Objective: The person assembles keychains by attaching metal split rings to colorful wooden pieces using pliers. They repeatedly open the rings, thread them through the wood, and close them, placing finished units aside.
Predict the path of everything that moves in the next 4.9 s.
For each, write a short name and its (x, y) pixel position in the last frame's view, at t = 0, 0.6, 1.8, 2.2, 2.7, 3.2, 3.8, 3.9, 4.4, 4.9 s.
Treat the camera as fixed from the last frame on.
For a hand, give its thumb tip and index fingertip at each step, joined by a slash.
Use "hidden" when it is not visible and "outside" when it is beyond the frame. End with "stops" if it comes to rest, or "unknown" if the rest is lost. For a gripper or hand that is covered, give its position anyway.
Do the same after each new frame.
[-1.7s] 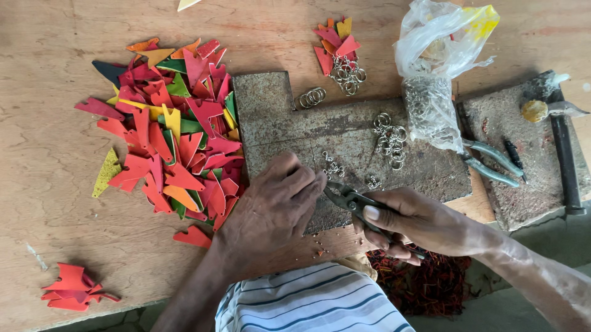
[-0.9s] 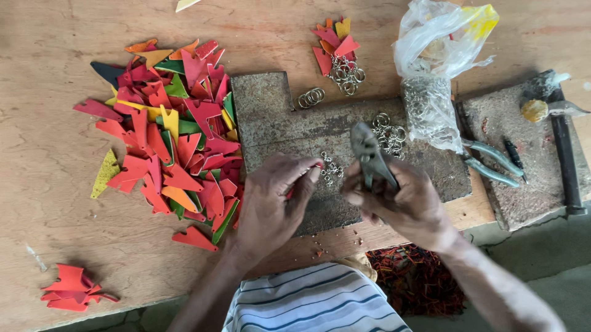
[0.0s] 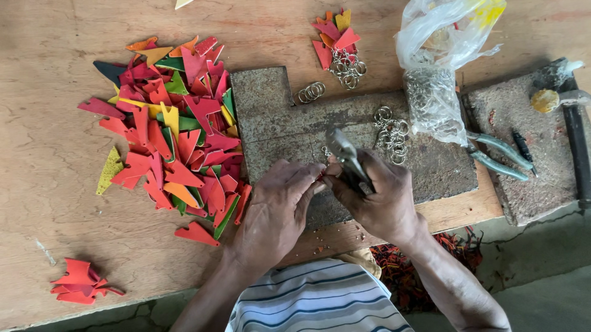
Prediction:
dark metal slip-joint pliers: (349, 160) (350, 151) (357, 134) (360, 124) (340, 128) (335, 128) (385, 149) (383, 139) (374, 128) (378, 142)
red wooden keychain piece with ring: (321, 175) (327, 187) (323, 172) (329, 175) (336, 180) (336, 182) (332, 179) (330, 179) (330, 179) (322, 179)
left hand: (319, 191)/(321, 171) (327, 186)/(339, 185) (318, 178)/(317, 169) (322, 188)/(326, 164) (328, 192)/(334, 176) (329, 193)/(332, 178) (324, 187)/(325, 174) (323, 194)/(325, 175) (323, 189)/(323, 173) (316, 182)/(316, 176)
right hand: (330, 179)/(339, 168) (341, 190)/(341, 166) (333, 179)/(342, 154) (356, 179)/(349, 151) (345, 177)/(345, 156) (340, 177)/(338, 159) (356, 173)/(356, 173) (352, 180)/(358, 168) (346, 185)/(351, 158) (353, 164)/(348, 155)

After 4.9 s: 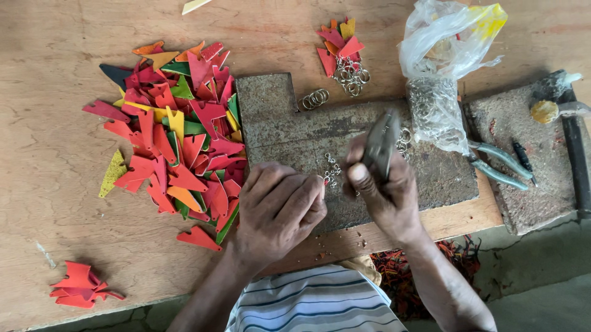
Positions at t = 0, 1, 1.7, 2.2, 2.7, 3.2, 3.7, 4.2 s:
dark metal slip-joint pliers: (380, 148) (350, 188) stops
red wooden keychain piece with ring: (325, 183) (343, 197) (347, 202) stops
left hand: (319, 186)/(319, 180) (337, 200)/(336, 188) (345, 205)/(338, 195) (341, 203)/(336, 195) (339, 204)/(338, 197) (347, 211)/(342, 200) stops
right hand: (355, 169)/(351, 160) (323, 175)/(334, 156) (323, 167)/(338, 153) (324, 163)/(336, 155) (312, 174)/(335, 161) (313, 170)/(335, 163) stops

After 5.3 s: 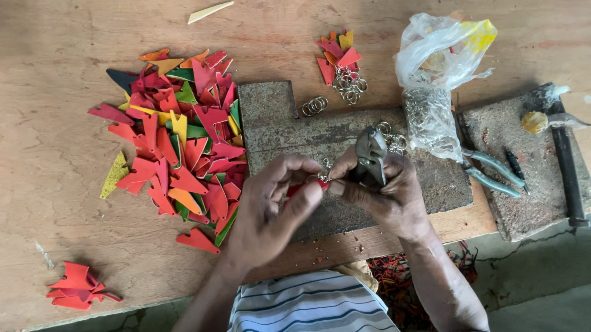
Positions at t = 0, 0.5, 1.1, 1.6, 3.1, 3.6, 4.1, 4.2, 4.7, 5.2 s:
dark metal slip-joint pliers: (370, 157) (359, 187) (350, 181) (352, 182) (340, 181) (341, 181) (343, 179) (343, 179) (339, 179) (343, 186)
red wooden keychain piece with ring: (306, 188) (304, 197) (316, 200) (312, 202) hidden hidden hidden hidden hidden hidden
left hand: (318, 191)/(320, 176) (308, 171)/(325, 184) (325, 196)/(317, 174) (323, 187)/(331, 179) (306, 177)/(306, 165) (311, 173)/(313, 157) (312, 177)/(314, 158) (311, 179)/(315, 160) (310, 181)/(314, 163) (312, 186)/(315, 169)
right hand: (334, 189)/(335, 176) (336, 189)/(329, 183) (352, 182)/(338, 169) (343, 180)/(333, 169) (347, 191)/(340, 168) (347, 190)/(339, 179) (351, 189)/(340, 167) (356, 190)/(341, 165) (352, 188)/(342, 169) (355, 177)/(360, 185)

